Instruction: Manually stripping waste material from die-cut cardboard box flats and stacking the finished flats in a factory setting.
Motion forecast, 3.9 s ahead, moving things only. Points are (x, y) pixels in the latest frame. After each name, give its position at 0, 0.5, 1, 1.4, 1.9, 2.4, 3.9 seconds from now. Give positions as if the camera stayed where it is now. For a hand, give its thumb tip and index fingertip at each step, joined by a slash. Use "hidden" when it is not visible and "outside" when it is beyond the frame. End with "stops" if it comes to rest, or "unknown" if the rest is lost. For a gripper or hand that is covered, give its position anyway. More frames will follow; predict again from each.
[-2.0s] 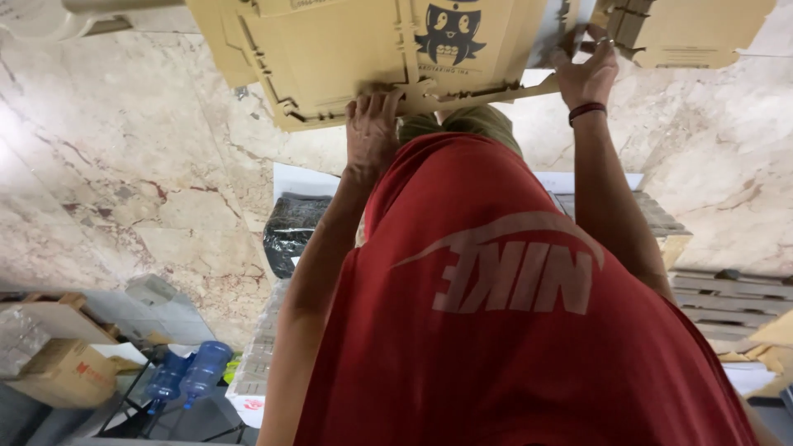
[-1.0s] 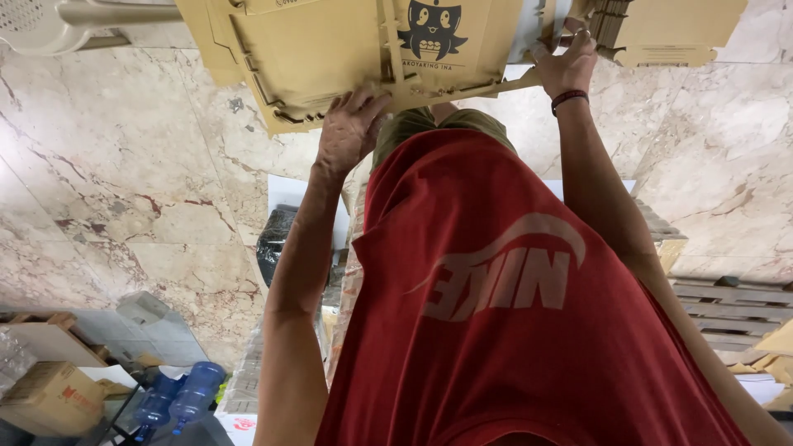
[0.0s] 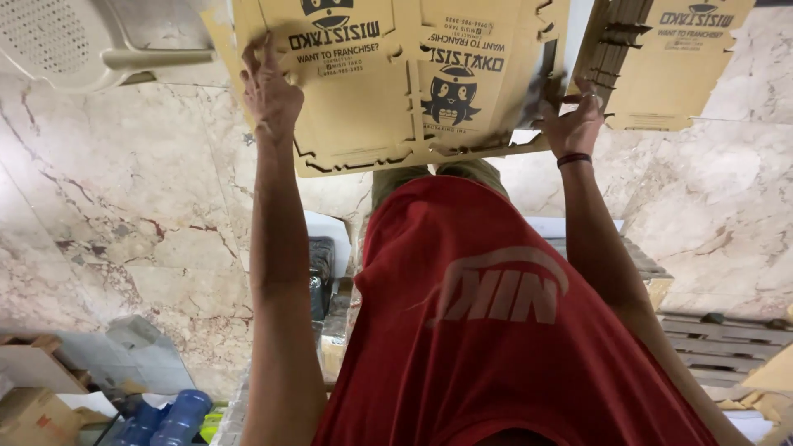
cardboard waste frame: (409, 56) (409, 40) (417, 29) (408, 26) (415, 35) (412, 12) outside
left hand: (279, 95)/(270, 24) (276, 91)/(282, 43) (272, 109)/(281, 52) (274, 106)/(286, 49) (268, 94)/(288, 51) (275, 79)/(278, 52) (268, 56)/(281, 23)
right hand: (550, 100)/(575, 78) (550, 107)/(577, 96) (551, 54)/(570, 2) (558, 48)/(547, 18) (561, 57)/(558, 23) (564, 59)/(547, 32) (656, 7)/outside

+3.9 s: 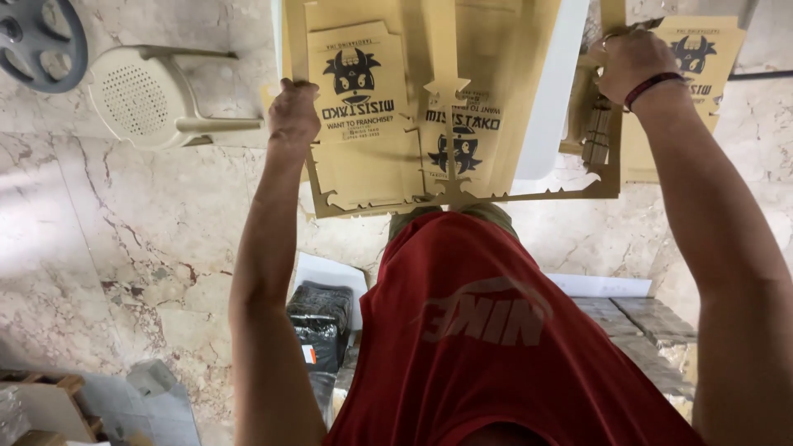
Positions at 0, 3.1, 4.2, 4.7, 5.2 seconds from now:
cardboard waste frame: (444, 68) outside outside stops
right hand: (615, 79)/(604, 58) outside outside outside outside

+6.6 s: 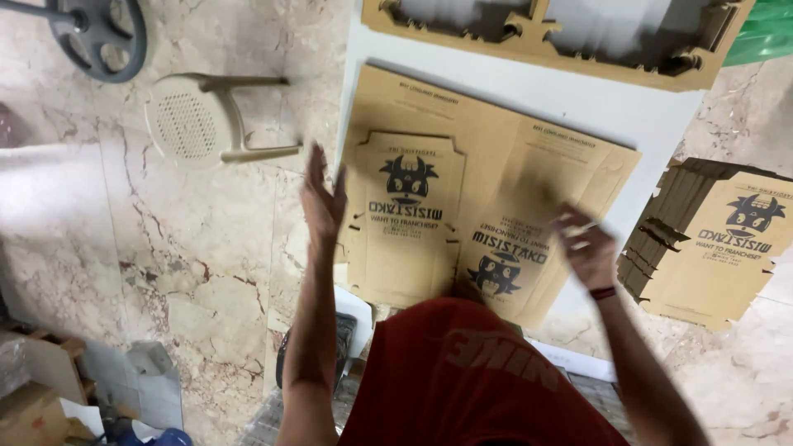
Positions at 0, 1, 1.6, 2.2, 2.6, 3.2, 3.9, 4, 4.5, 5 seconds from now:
bunch of printed box flats: (405, 216) (531, 244) (725, 253) (697, 236) (694, 230) (712, 256) stops
printed die-cut cardboard sheet: (477, 198) (477, 198) (477, 198) (477, 198) (477, 198) (477, 198) (454, 187) (447, 190) (452, 186) (453, 187)
left hand: (344, 165)/(315, 141) (486, 256)/(480, 232) (696, 287)/(683, 241) (734, 178)/(742, 164) (738, 182)/(751, 166) (357, 232)/(337, 218) (334, 263)/(326, 241) (334, 268)/(327, 245) (342, 273)/(336, 258) (337, 283)/(329, 269)
right hand: (586, 232)/(565, 205) (581, 314)/(593, 297) (770, 312)/(785, 308) (731, 307)/(729, 300) (714, 305)/(712, 296) (561, 316)/(560, 313) (544, 290)/(550, 290) (542, 292)/(544, 296) (545, 292)/(546, 297) (544, 285)/(551, 290)

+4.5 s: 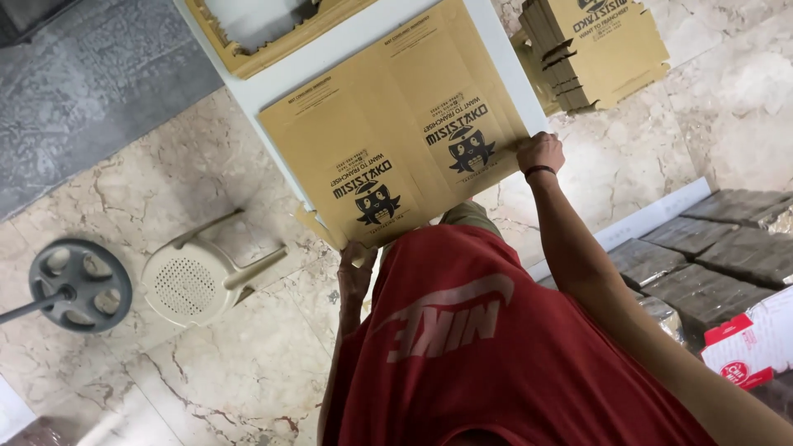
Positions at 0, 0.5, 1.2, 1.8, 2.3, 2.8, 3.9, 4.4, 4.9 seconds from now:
printed die-cut cardboard sheet: (394, 124) (394, 121) (398, 119) (397, 121) (410, 133) (418, 135) stops
left hand: (374, 246)/(362, 242) (369, 239)/(357, 237) (367, 245)/(350, 239) (358, 246)/(347, 241) (449, 172)/(437, 149) (509, 167)/(518, 113) (502, 164)/(518, 114) (495, 152)/(519, 118) (514, 154)/(513, 110)
right hand: (526, 141)/(532, 147) (524, 143)/(533, 144) (518, 130)/(522, 134) (516, 135)/(519, 145) (527, 159)/(530, 171) (535, 171)/(536, 188) (534, 167)/(533, 188) (534, 164)/(529, 180) (565, 134)/(553, 145)

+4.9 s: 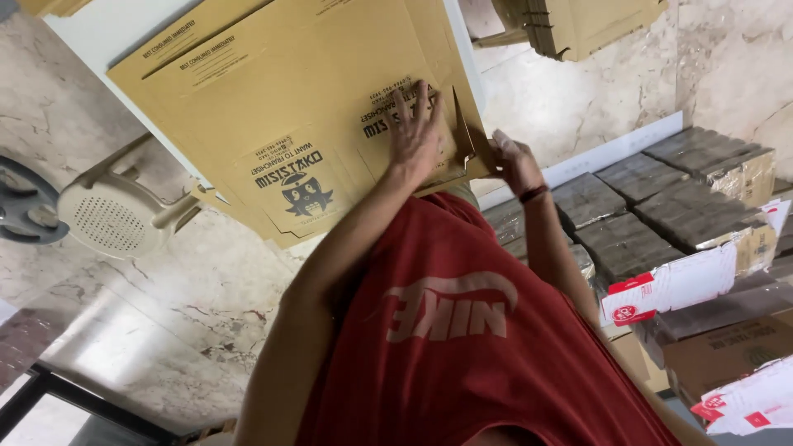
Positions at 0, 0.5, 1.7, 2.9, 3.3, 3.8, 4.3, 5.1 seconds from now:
printed die-cut cardboard sheet: (320, 105) (314, 100) (317, 96) (313, 98) (313, 98) (334, 107) (331, 148) (335, 148)
left hand: (439, 134)/(439, 81) (408, 83)/(443, 22) (394, 76)/(394, 0) (437, 71)/(436, 10) (443, 75)/(430, 5) (240, 65)/(201, 30) (292, 160)/(269, 113) (347, 179)/(333, 128)
right hand: (488, 134)/(478, 137) (442, 102)/(457, 136) (458, 54)/(460, 80) (426, 16)/(459, 40) (473, 11)/(473, 43) (417, 204)/(423, 190) (342, 227)/(349, 232) (366, 209)/(349, 215)

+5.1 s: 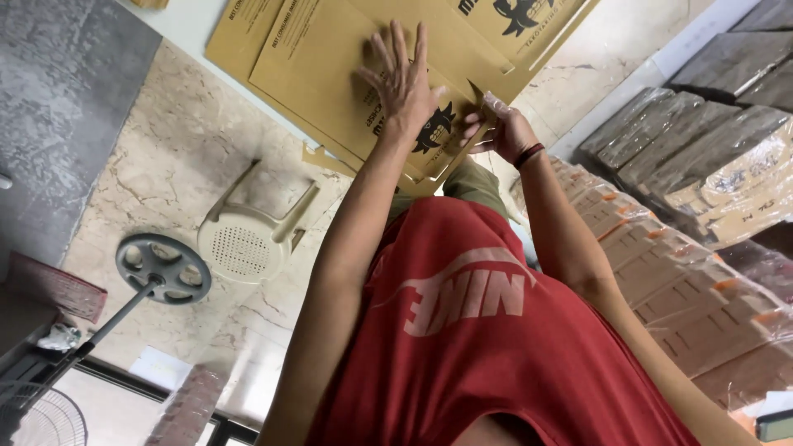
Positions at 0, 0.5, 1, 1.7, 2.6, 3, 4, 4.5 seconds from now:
printed die-cut cardboard sheet: (428, 43) (425, 16) (416, 1) outside (370, 13) (347, 38) (368, 10) (358, 26)
left hand: (446, 91)/(418, 22) (423, 76)/(442, 2) (382, 163)/(383, 170) (375, 131)/(385, 129) (355, 101)/(358, 99) (331, 118)/(335, 106) (344, 129)/(365, 129) (310, 138)/(333, 146)
right hand: (485, 95)/(466, 118) (466, 56)/(452, 98) (475, 79)/(466, 99) (383, 118)/(409, 117) (354, 101)/(380, 85) (355, 92)/(395, 88) (307, 153)/(350, 132) (317, 122)/(338, 127)

